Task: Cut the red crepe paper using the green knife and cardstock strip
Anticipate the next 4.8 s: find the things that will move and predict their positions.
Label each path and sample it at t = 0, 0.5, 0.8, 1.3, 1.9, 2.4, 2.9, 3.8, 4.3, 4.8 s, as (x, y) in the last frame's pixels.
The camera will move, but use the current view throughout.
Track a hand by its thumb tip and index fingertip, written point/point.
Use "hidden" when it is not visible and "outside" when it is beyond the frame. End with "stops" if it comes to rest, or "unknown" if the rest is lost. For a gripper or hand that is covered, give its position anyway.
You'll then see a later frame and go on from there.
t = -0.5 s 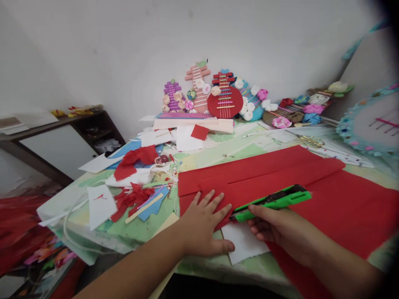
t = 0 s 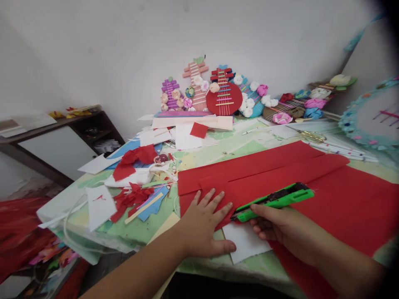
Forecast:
green utility knife: (274, 202) (276, 203) (276, 200) (270, 200) (274, 201) (272, 198) (284, 197) (279, 182) (305, 180) (281, 184)
large red crepe paper sheet: (282, 181) (282, 181) (282, 181) (282, 181) (282, 181) (282, 181) (282, 181) (283, 175) (287, 186) (264, 202)
right hand: (249, 207)/(248, 216) (251, 208)/(254, 217) (252, 204)/(252, 210) (246, 206)/(246, 212) (251, 206)/(253, 214) (247, 204)/(249, 212) (259, 201)/(263, 210) (249, 179)/(244, 172) (271, 173)/(260, 171) (258, 177)/(251, 177)

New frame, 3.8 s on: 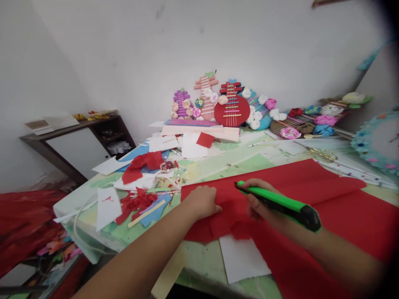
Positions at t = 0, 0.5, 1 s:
green utility knife: (279, 203) (307, 205) (283, 205)
large red crepe paper sheet: (287, 195) (289, 208) (265, 222)
left hand: (221, 208)/(214, 199) (215, 201)/(216, 199) (160, 201)/(161, 205)
right hand: (249, 197)/(245, 189) (272, 193)/(262, 189) (259, 195)/(253, 193)

